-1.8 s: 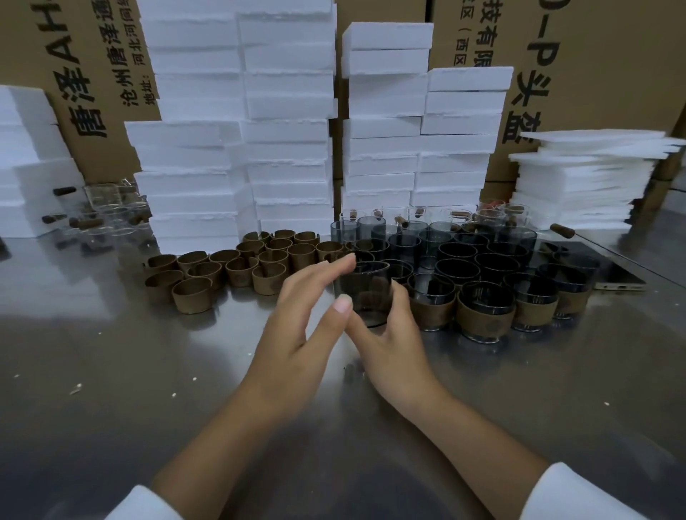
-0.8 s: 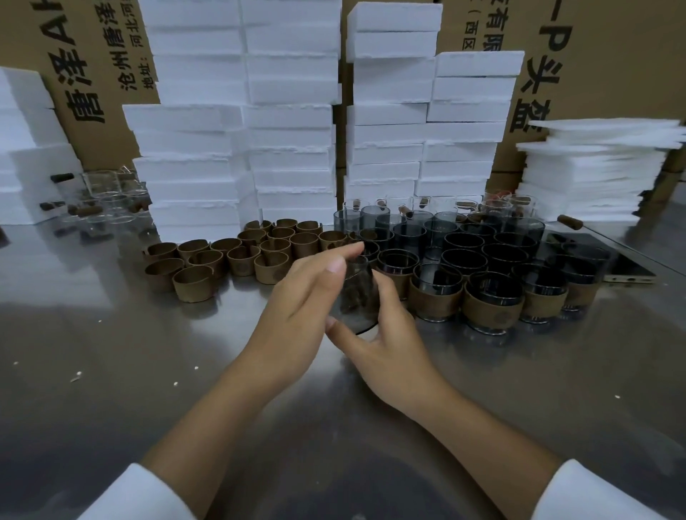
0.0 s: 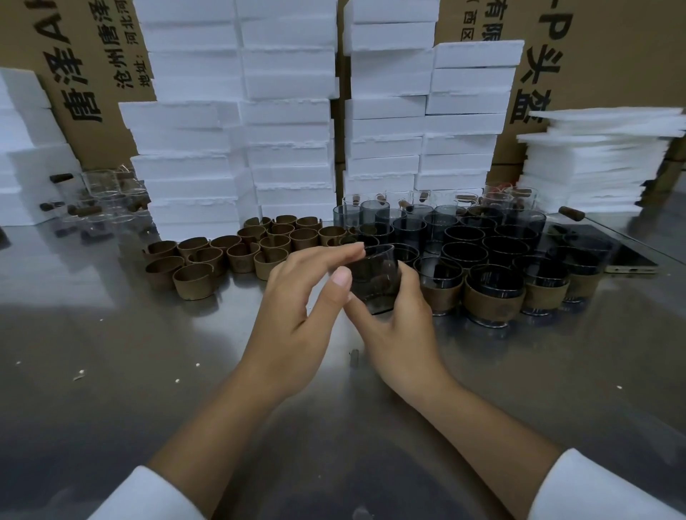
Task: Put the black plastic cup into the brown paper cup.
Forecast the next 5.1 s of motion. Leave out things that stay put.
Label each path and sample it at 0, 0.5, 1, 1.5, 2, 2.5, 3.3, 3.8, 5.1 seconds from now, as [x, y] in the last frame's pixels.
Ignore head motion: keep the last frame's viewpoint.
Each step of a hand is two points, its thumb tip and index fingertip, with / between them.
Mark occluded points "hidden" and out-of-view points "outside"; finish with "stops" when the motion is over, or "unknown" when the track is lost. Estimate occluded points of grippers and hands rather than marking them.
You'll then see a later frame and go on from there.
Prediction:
smoky black translucent cup: [373, 279] [370, 278] [363, 286] [364, 282] [365, 282] [350, 283] [347, 277] [348, 272] [356, 278]
left hand: [340, 263]/[366, 239] [322, 250]/[345, 223] [344, 241]/[368, 223] [327, 244]/[361, 247] [337, 256]/[333, 239] [358, 288]/[352, 258] [371, 288]/[352, 247] [371, 290]/[355, 247] [377, 301]/[359, 249]
right hand: [338, 290]/[362, 263] [337, 295]/[362, 261] [328, 306]/[348, 269] [336, 294]/[357, 276] [335, 296]/[355, 278] [327, 304]/[336, 265] [372, 269]/[343, 274] [377, 257]/[319, 269] [382, 264]/[340, 267]

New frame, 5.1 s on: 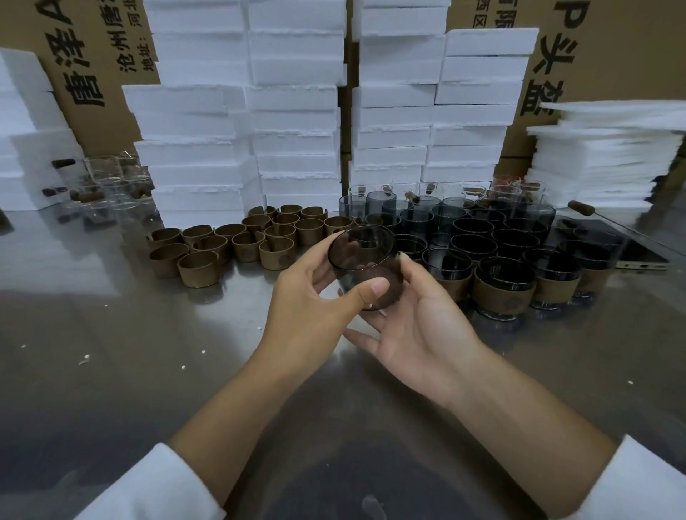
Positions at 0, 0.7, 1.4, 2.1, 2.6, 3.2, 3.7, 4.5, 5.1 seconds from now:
smoky black translucent cup: [366, 267] [358, 270] [360, 281] [359, 270] [363, 272] [366, 273] [365, 263] [368, 271] [370, 264]
left hand: [388, 290]/[369, 237] [385, 290]/[365, 234] [363, 258]/[380, 265] [341, 243]/[380, 246] [342, 247]/[362, 253] [352, 264]/[359, 255] [346, 247]/[368, 245] [369, 271]/[367, 257] [356, 268]/[359, 259]
right hand: [392, 253]/[349, 256] [386, 263]/[347, 292] [382, 244]/[348, 251] [384, 248]/[346, 249] [381, 253]/[354, 251] [374, 253]/[353, 257] [392, 242]/[363, 240] [375, 259]/[356, 254] [381, 246]/[361, 253]

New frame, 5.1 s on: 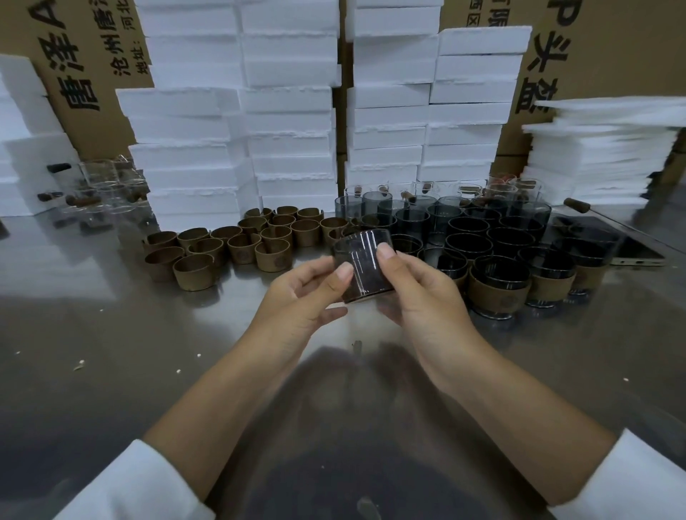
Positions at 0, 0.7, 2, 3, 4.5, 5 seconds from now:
smoky black translucent cup: [363, 265] [363, 265] [360, 265] [356, 283] stops
brown paper cup sleeve: [194, 271] [194, 271] [196, 273] [340, 243] [350, 261] [353, 259]
left hand: [349, 269]/[353, 260] [368, 264]/[355, 238] [218, 288]/[203, 262] [325, 254]/[327, 265] [364, 281]/[347, 219] [347, 262]/[355, 246]
right hand: [374, 247]/[355, 254] [381, 247]/[375, 234] [372, 260]/[355, 277] [360, 267]/[345, 278] [377, 247]/[353, 241] [365, 265]/[356, 250]

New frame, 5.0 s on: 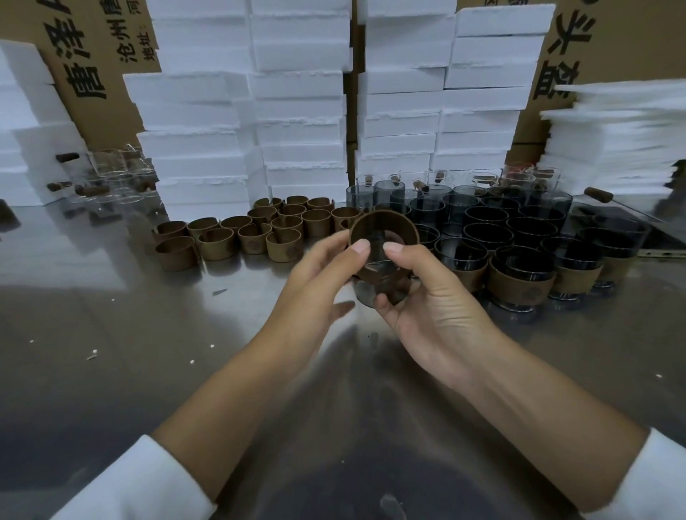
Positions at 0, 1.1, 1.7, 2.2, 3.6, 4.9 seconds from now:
smoky black translucent cup: [381, 272] [385, 265] [380, 262] [377, 266] [394, 296] [417, 257]
brown paper cup sleeve: [384, 244] [388, 252] [381, 258] [378, 270] [392, 310] [414, 265]
left hand: [367, 251]/[373, 234] [364, 251]/[390, 239] [372, 286]/[370, 255] [354, 278]/[356, 256] [365, 304]/[368, 268] [348, 285]/[357, 268]
right hand: [388, 253]/[377, 238] [405, 243]/[381, 240] [414, 227]/[368, 243] [401, 235]/[364, 249] [363, 291]/[391, 235] [411, 256]/[432, 214]

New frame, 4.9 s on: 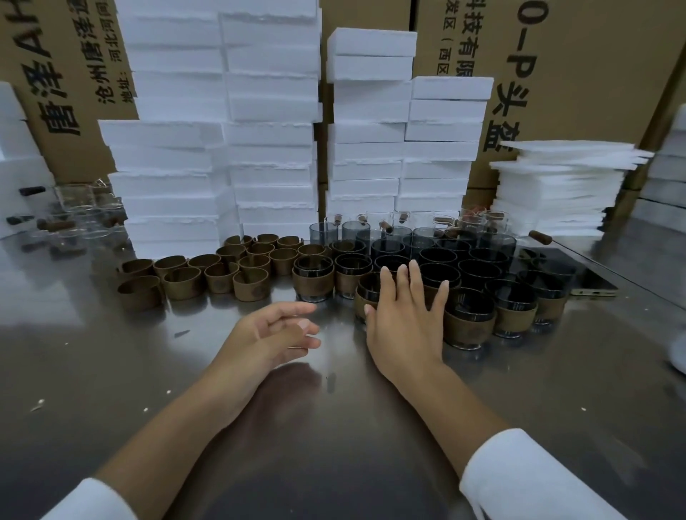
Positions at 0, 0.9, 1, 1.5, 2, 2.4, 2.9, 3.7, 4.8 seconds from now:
smoky black translucent cup: hidden hidden hidden [413, 220] [377, 299] [364, 292] [377, 300] [381, 304] [375, 320]
left hand: [307, 327]/[317, 310] [303, 329]/[315, 313] [303, 329]/[315, 311] [319, 330]/[318, 312] [390, 319]/[377, 281] [366, 305]/[351, 279] [357, 295]/[356, 264] [346, 290]/[368, 271] [351, 279]/[388, 276]
right hand: [369, 296]/[388, 258] [420, 255]/[434, 265] [423, 251]/[428, 265] [420, 202]/[410, 211] [387, 287]/[366, 281] [368, 311]/[376, 272] [359, 311]/[370, 281] [357, 314]/[376, 283] [335, 337]/[360, 292]

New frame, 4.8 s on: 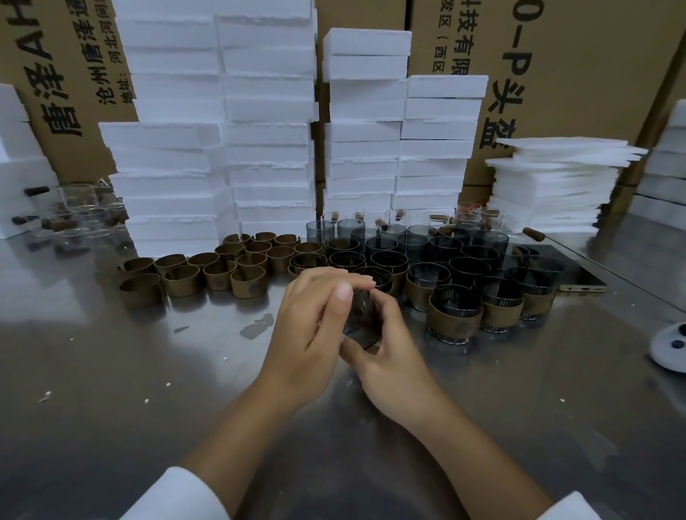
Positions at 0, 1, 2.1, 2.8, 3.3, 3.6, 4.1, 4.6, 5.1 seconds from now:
smoky black translucent cup: [362, 316] [356, 313] [382, 303] [334, 294] [370, 306] [370, 305] [366, 306] [373, 309] [369, 304]
left hand: [338, 277]/[374, 274] [325, 271]/[355, 263] [348, 292]/[363, 272] [361, 313]/[338, 269] [396, 338]/[375, 290] [401, 335]/[380, 288] [395, 340]/[374, 289] [405, 340]/[383, 292] [394, 332]/[376, 281]
right hand: [325, 332]/[349, 289] [333, 332]/[357, 292] [358, 310]/[390, 276] [369, 324]/[383, 286] [391, 299]/[375, 301] [390, 287]/[356, 293] [389, 291]/[361, 310] [394, 293]/[383, 295] [392, 281]/[357, 285]

